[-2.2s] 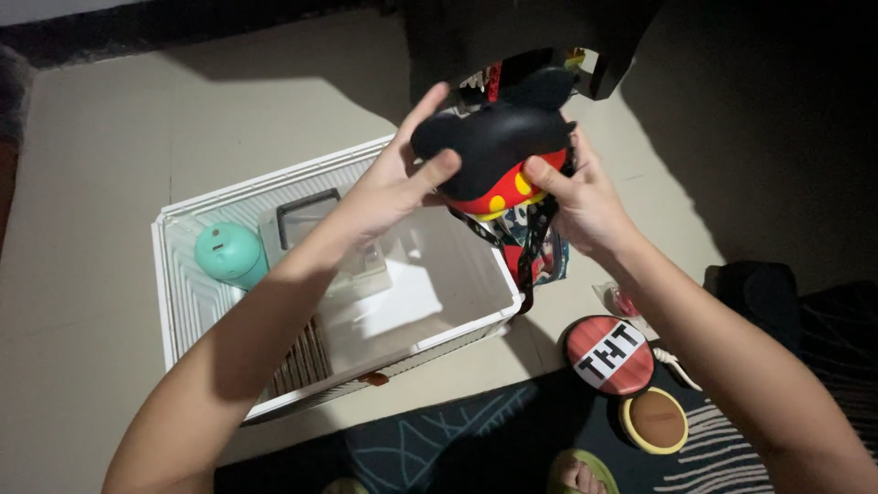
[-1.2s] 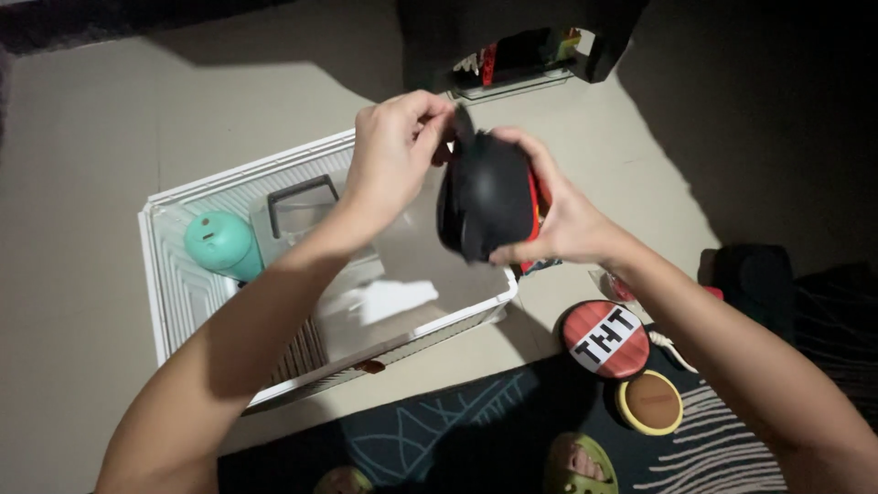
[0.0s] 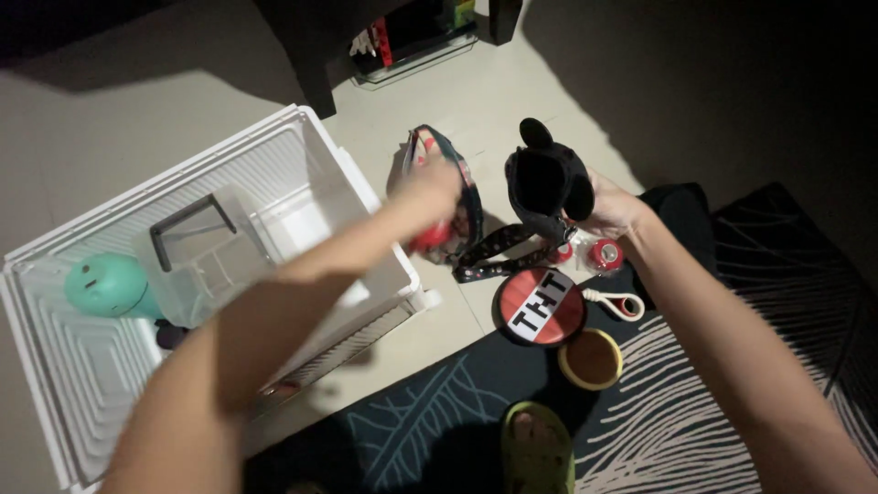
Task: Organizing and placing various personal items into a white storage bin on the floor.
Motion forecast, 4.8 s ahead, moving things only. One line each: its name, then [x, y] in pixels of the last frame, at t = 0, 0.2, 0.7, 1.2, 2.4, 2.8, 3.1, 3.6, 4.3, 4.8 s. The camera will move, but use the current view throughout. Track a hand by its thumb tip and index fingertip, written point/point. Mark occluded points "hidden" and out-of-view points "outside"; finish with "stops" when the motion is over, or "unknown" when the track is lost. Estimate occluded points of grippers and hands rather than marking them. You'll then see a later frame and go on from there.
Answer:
black and red Mickey Mouse purse: [549, 182] [533, 167] [479, 154] [465, 108] [467, 144] [464, 156] [461, 167] [494, 190] [465, 129] [456, 134]
red M&M coin pouch: [431, 231] [460, 113] [398, 173] [366, 123] [400, 125] [384, 131] [425, 156] [463, 179] [421, 129] [403, 126]
left hand: [450, 203]/[445, 189] [445, 122]/[435, 107] [414, 156]/[396, 118] [389, 99]/[382, 64] [443, 120]/[425, 77] [432, 147]/[418, 129] [449, 140]/[433, 118] [427, 223]/[416, 128] [498, 281]/[523, 250] [450, 193]/[438, 147]
right hand: [564, 211]/[550, 176] [543, 206]/[525, 131] [489, 201]/[473, 101] [480, 146]/[472, 56] [525, 125]/[453, 126] [517, 126]/[448, 128] [514, 150]/[452, 150] [555, 192]/[467, 141] [487, 191]/[461, 85] [490, 182]/[460, 98]

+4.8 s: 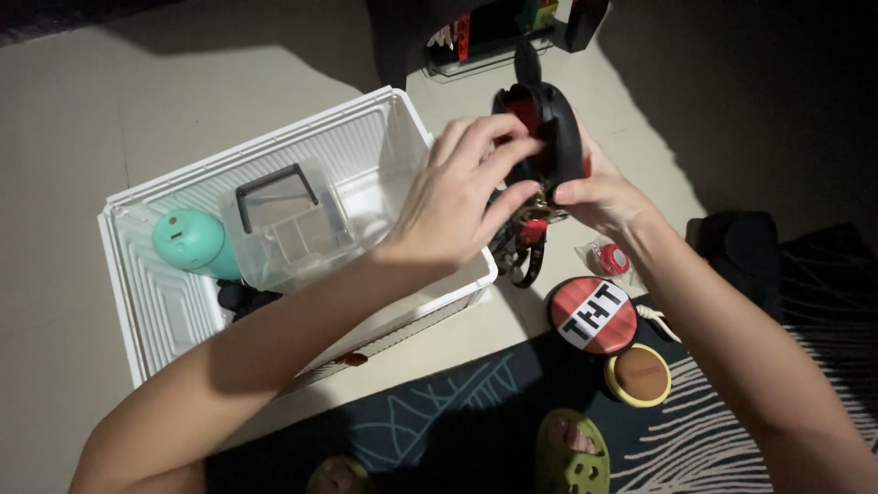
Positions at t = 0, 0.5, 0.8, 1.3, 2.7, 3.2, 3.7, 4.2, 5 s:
black and red Mickey Mouse purse: [540, 137] [537, 182] [526, 198] [543, 78] [314, 108] [371, 138] [409, 233] [387, 184] [321, 169]
round red TNT pouch: [593, 314] [593, 314] [593, 314] [593, 314] [593, 314] [593, 314] [593, 314] [593, 314] [554, 287]
left hand: [531, 191]/[527, 146] [511, 174]/[538, 107] [485, 138]/[517, 121] [486, 111]/[476, 103] [306, 102]/[291, 38] [396, 151]/[376, 103] [430, 242]/[419, 210] [388, 189]/[386, 149] [443, 126]/[445, 102]
right hand: [566, 187]/[541, 105] [579, 150]/[535, 119] [543, 169]/[517, 130] [594, 19]/[551, 21] [386, 117]/[378, 77] [444, 132]/[430, 135] [445, 297]/[457, 297] [511, 187]/[491, 187] [582, 264]/[574, 253]

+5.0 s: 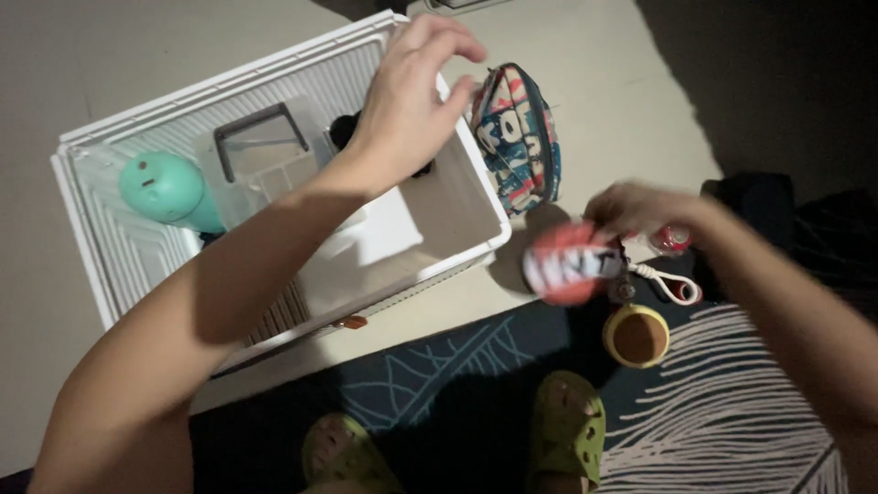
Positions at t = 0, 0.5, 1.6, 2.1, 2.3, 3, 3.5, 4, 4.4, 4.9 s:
round red TNT pouch: [573, 263] [575, 101] [388, 152] [419, 215] [406, 142] [402, 182] [432, 235] [469, 217] [461, 211] [426, 245]
brown and yellow dorayaki pouch: [637, 335] [558, 193] [491, 199] [457, 219] [458, 219] [466, 220] [539, 161] [537, 172] [527, 217] [507, 227]
left hand: [472, 83]/[476, 55] [546, 90]/[553, 40] [369, 105]/[396, 71] [439, 143]/[432, 140] [430, 142]/[423, 142] [413, 109]/[415, 109] [466, 118]/[470, 115] [491, 146]/[479, 142] [468, 112]/[474, 118] [498, 161]/[503, 150]
right hand: [600, 240]/[591, 227] [616, 74]/[617, 49] [492, 108]/[472, 114] [456, 137]/[436, 123] [450, 147]/[434, 125] [453, 156]/[427, 92] [523, 149]/[526, 135] [531, 151]/[541, 153] [510, 169]/[513, 141] [506, 168]/[512, 152]

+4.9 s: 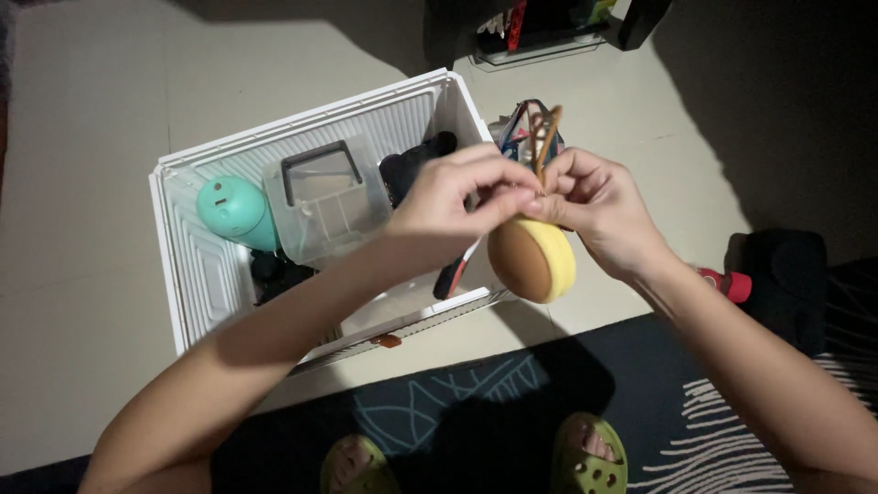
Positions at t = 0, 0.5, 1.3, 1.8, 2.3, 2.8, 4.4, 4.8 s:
round red TNT pouch: [456, 268] [456, 255] [428, 227] [444, 200] [434, 192] stops
brown and yellow dorayaki pouch: [531, 258] [531, 254] [569, 200] [558, 197] [447, 199] [438, 216] [470, 233] [466, 230]
left hand: [526, 198]/[531, 189] [501, 213]/[498, 207] [451, 195]/[430, 153] [438, 185]/[440, 163] [420, 185]/[417, 69] [444, 193]/[456, 179] [465, 217]/[474, 203] [452, 235]/[460, 192]
right hand: [533, 205]/[539, 192] [539, 191]/[529, 161] [599, 144]/[576, 146] [604, 123]/[579, 112] [460, 154]/[441, 131] [466, 196]/[459, 185] [476, 278]/[482, 278] [512, 257]/[503, 250]

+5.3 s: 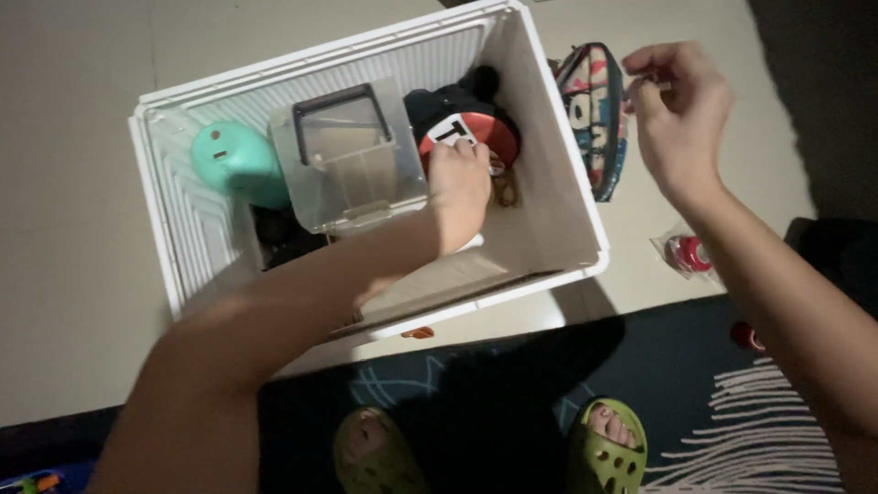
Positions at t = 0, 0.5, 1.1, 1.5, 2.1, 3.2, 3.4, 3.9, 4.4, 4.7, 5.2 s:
colorful patterned zipper pouch: [594, 119] [609, 176] [610, 253] [626, 280] [619, 282] [660, 233] [661, 231] [629, 236] [629, 234] [656, 237] [659, 231]
yellow pill blister pack: hidden hidden hidden hidden hidden [644, 233] [644, 233] [644, 233] [625, 246] [720, 204] [742, 197]
left hand: [471, 174]/[468, 160] [545, 116]/[555, 92] [597, 175]/[586, 161] [647, 220]/[631, 211] [640, 200]/[636, 206] [577, 233]/[589, 222] [579, 252]/[581, 200] [542, 262]/[546, 217] [577, 288]/[554, 235] [577, 287]/[566, 236] [617, 254]/[647, 234]
right hand: [633, 95]/[621, 77] [599, 221]/[604, 219] [606, 223]/[603, 226] [633, 234]/[638, 186] [622, 215]/[618, 210] [665, 256]/[667, 230] [654, 261]/[666, 228] [629, 276]/[640, 243] [608, 260]/[617, 246] [713, 221]/[724, 208] [740, 212]/[730, 217]

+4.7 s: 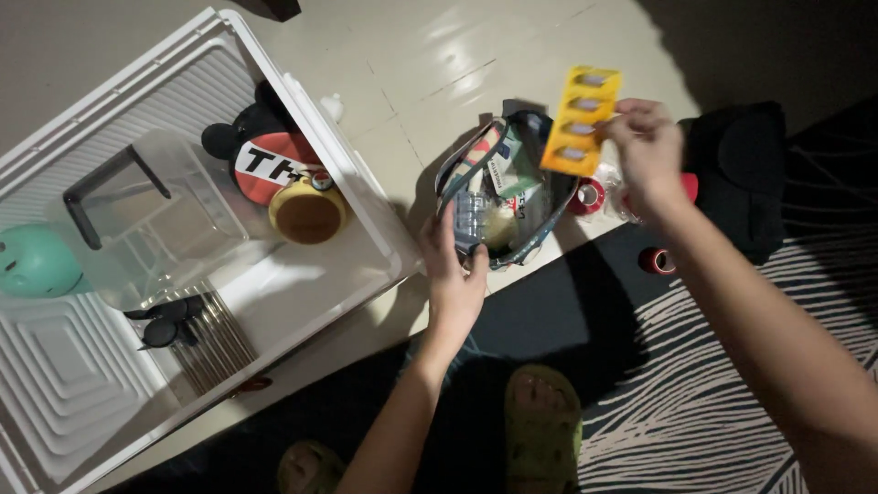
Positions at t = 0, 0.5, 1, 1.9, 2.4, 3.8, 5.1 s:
colorful patterned zipper pouch: [503, 189] [508, 182] [504, 180] [502, 189] [483, 189] [490, 215] [484, 215]
yellow pill blister pack: [582, 121] [607, 103] [582, 121] [606, 119] [536, 158] stops
left hand: [481, 248]/[448, 202] [516, 199]/[538, 169] [480, 182]/[468, 172] [545, 220]/[510, 200] [487, 198]/[471, 198] [484, 269]/[460, 250] [509, 311]/[512, 273]
right hand: [602, 131]/[610, 113] [625, 113]/[618, 122] [594, 130]/[601, 136] [611, 128]/[620, 131] [557, 213]/[555, 197] [503, 261]/[555, 208] [551, 244]/[546, 198]

